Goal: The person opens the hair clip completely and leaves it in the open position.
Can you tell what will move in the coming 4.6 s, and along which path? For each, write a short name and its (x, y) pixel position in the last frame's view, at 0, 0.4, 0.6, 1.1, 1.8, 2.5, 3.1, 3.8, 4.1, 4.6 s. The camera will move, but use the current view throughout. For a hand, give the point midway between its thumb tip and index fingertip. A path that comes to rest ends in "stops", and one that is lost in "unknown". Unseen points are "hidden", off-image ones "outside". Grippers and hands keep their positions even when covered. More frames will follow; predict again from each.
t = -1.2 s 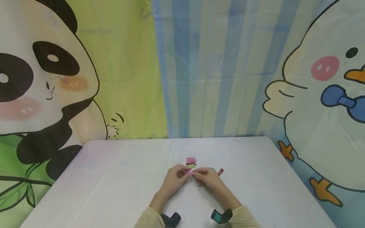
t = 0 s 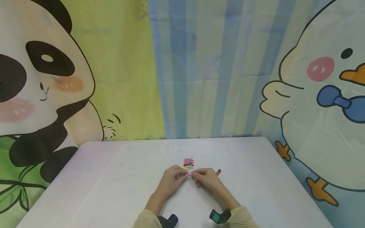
left hand: (186, 176) (184, 173) (184, 172) (185, 172) (184, 172) (184, 172) (184, 171) (188, 172) (198, 176) (220, 173)
right hand: (190, 175) (192, 175) (192, 174) (192, 174) (192, 173) (192, 174) (192, 174) (197, 172) (219, 162) (229, 163)

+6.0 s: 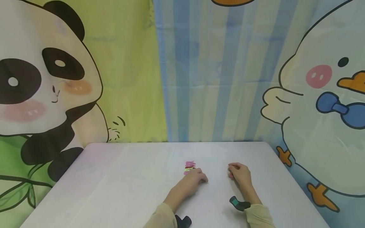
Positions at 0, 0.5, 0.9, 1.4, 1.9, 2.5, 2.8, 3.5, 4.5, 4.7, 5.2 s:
left hand: (203, 183) (193, 180) (188, 175) stops
right hand: (229, 166) (227, 167) (210, 169) (194, 178) (193, 179) (191, 179) (191, 179) (192, 177) (193, 176) (198, 173) (203, 170)

